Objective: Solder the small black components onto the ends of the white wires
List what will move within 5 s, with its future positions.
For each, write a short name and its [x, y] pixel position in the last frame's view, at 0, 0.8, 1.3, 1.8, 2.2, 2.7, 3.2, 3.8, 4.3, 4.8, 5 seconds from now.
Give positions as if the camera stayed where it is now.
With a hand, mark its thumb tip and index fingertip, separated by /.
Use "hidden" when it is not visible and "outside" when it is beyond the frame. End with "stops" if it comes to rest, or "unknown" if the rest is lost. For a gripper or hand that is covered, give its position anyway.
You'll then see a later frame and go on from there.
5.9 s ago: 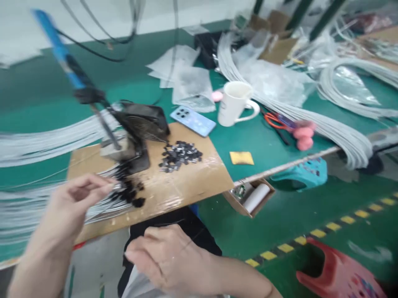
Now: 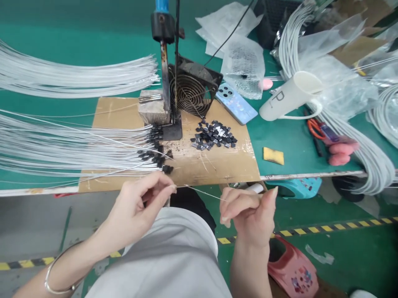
long thin solder wire: [204, 193] [240, 252] [251, 258] [241, 266] [243, 260] [244, 260] [243, 260] [241, 257] [241, 257] [241, 254] [241, 251]
left hand: [174, 190]/[174, 198] [227, 270]/[208, 274] [232, 266]/[218, 274] [232, 263]/[217, 270] [231, 256]/[214, 264] [233, 256]/[216, 264] [237, 265]/[219, 270] [231, 258]/[214, 267] [231, 258]/[213, 265] [230, 256]/[213, 263] [229, 251]/[211, 258]
right hand: [270, 188]/[223, 219] [289, 230]/[259, 251] [305, 241]/[274, 262] [258, 291]/[242, 264] [262, 279]/[245, 260] [258, 276]/[247, 262] [247, 268]/[243, 263] [255, 258]/[239, 255] [254, 264]/[239, 253] [243, 258]/[239, 256] [244, 249]/[242, 253]

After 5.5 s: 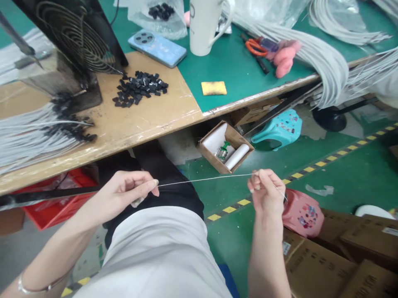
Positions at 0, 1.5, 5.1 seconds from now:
long thin solder wire: [211, 178] [237, 174] [225, 149]
short solder wire scrap: hidden [164, 164] [219, 66]
left hand: [163, 186]/[154, 200] [167, 165]/[161, 174] [275, 92]/[267, 85]
right hand: [258, 172]/[257, 180] [273, 177]/[271, 188] [207, 139]/[202, 137]

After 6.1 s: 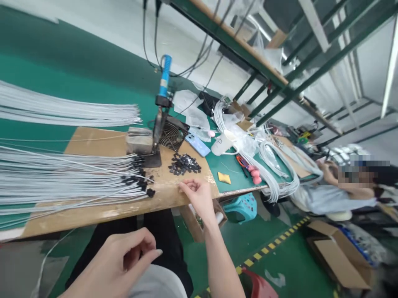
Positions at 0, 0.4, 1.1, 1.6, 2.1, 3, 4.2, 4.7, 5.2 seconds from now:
long thin solder wire: [194, 211] [172, 206] [214, 190] [212, 193] [195, 185] [167, 173] [172, 179] [180, 177] [173, 180]
pair of white wires: [78, 162] [78, 162] [78, 162] [78, 162] [78, 162] [68, 161] [56, 169] [73, 161] [53, 156]
left hand: [161, 248]/[149, 266] [169, 232]/[173, 221] [160, 229]/[150, 242] [160, 209]/[142, 231] [163, 198]/[144, 214] [140, 173]/[149, 166] [139, 176]/[139, 184] unknown
right hand: [176, 183]/[183, 185] [200, 177]/[195, 206] [235, 165]/[219, 186] [240, 163]/[226, 182] unknown

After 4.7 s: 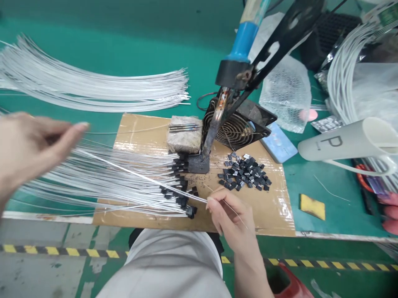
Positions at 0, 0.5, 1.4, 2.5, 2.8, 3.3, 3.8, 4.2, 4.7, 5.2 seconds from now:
long thin solder wire: [235, 212] [222, 215] [250, 205] [261, 215] [257, 208] [236, 202] [236, 205] [232, 203] [229, 207] [227, 200]
pair of white wires: [115, 165] [101, 157] [121, 162] [122, 163] [121, 163] [127, 162] [128, 162] [127, 161] [127, 159] [128, 155]
small black component: [225, 192] [225, 192] [225, 192] [231, 185] [221, 188] [197, 185] [197, 186] [197, 185] [199, 176] [201, 166]
right hand: [207, 200]/[208, 215] [191, 198]/[193, 210] [261, 191]/[237, 193] [232, 190]/[230, 188] [221, 188]/[224, 187] [201, 184]/[202, 186] [198, 186]/[200, 188] [215, 184]/[202, 181] [217, 189]/[215, 197] [208, 182]/[213, 188]

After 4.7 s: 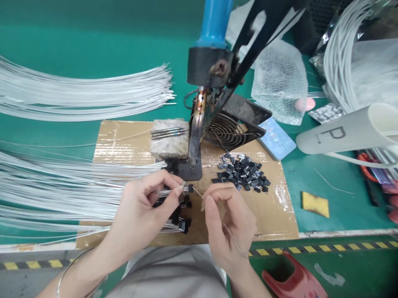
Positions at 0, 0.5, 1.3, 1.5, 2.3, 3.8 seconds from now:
long thin solder wire: [223, 223] [220, 216] [224, 207] [224, 207] [223, 207] [218, 211]
pair of white wires: [93, 184] [93, 180] [92, 173] [92, 172] [88, 174] [84, 175]
small black component: [188, 188] [189, 178] [191, 170] stops
left hand: [180, 190]/[180, 201] [181, 180]/[181, 189] [181, 170]/[184, 177] stops
right hand: [209, 202]/[207, 211] [199, 194]/[203, 203] [200, 185]/[205, 194] [200, 186]/[204, 196] [200, 185]/[204, 194] [198, 187]/[199, 195]

